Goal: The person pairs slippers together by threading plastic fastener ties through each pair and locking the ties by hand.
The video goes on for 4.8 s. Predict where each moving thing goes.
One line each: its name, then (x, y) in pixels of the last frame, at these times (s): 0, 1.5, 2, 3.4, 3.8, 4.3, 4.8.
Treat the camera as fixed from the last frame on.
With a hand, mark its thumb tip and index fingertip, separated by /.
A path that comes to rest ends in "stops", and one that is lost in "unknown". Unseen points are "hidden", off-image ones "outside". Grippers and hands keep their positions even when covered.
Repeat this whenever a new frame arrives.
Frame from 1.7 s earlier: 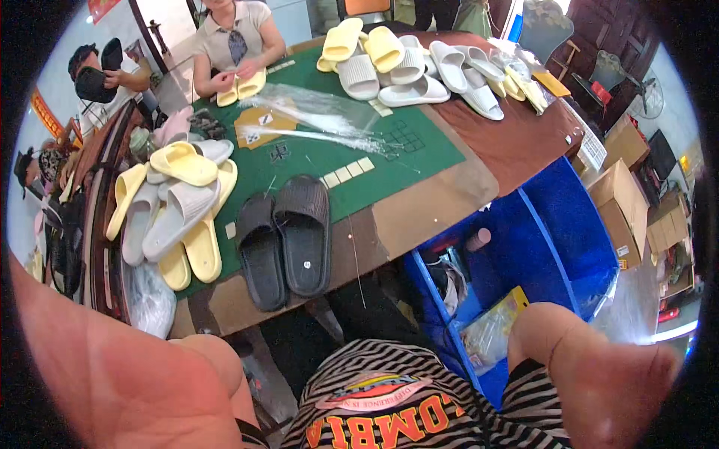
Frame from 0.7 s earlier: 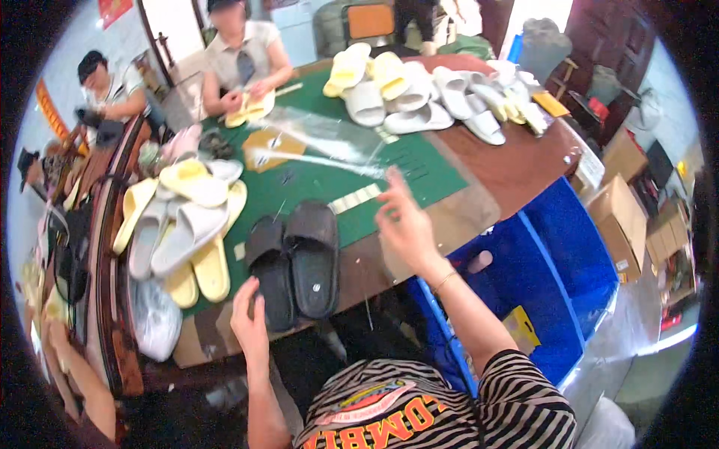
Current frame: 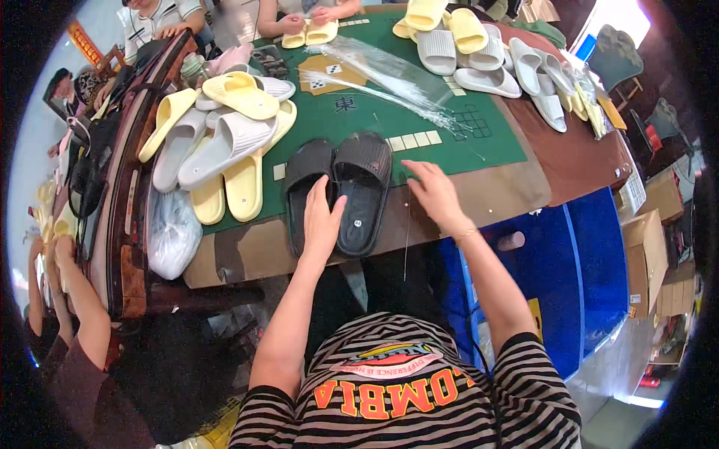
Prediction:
black slipper with white sticker: (362, 193) (346, 222) (349, 219) (346, 225) stops
black slipper: (306, 189) (314, 182) (319, 181) (312, 186) stops
thin clear plastic fastener tie: (406, 241) (415, 217) (419, 258) (396, 253) (394, 254) (381, 247) (382, 221)
left hand: (341, 198)/(323, 176) (321, 205)/(314, 183) (313, 229)/(312, 207) (384, 263)/(385, 253) (380, 270)/(383, 270) (359, 249)/(363, 250) (358, 241)/(361, 237)
right hand: (412, 177)/(409, 160) (408, 175)/(409, 171) (406, 194)/(412, 189) (393, 222)/(390, 226) (410, 235)/(416, 228) (391, 252)/(388, 245) (414, 216)/(411, 215)

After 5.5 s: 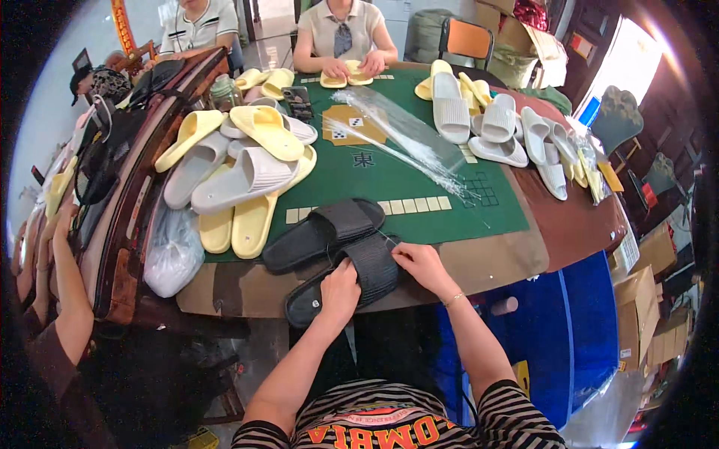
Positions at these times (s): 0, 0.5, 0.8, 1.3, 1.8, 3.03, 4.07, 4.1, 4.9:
black slipper: (324, 232) (324, 232) (324, 232) (324, 232) (324, 232) (348, 227) (449, 233) stops
thin clear plastic fastener tie: (376, 245) (382, 265) (385, 260) (372, 267) (354, 247) (339, 227) (354, 214) (355, 215) (366, 226)
left hand: (350, 278)/(354, 264) (306, 268)/(306, 267) (315, 265)/(299, 250) (283, 270)/(258, 261) (295, 236)/(296, 224) (301, 229)/(301, 223) (309, 228)/(312, 222) (309, 228)/(312, 222) (364, 209)/(364, 203)
right hand: (395, 256)/(396, 254) (457, 254)/(455, 254) (455, 241)/(452, 244) (452, 259)/(445, 255) (413, 203)/(404, 200) (365, 217)/(364, 209) (384, 206)/(386, 205) stops

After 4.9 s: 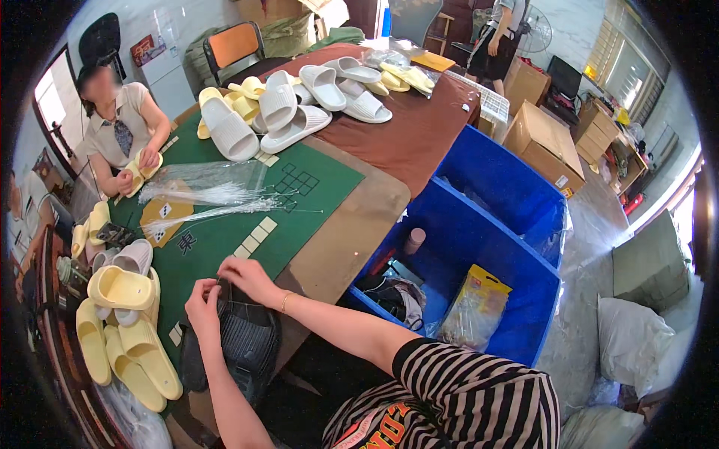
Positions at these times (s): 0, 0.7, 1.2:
right hand: (222, 271)/(223, 269) (223, 272)/(224, 273) (263, 226)/(257, 228)

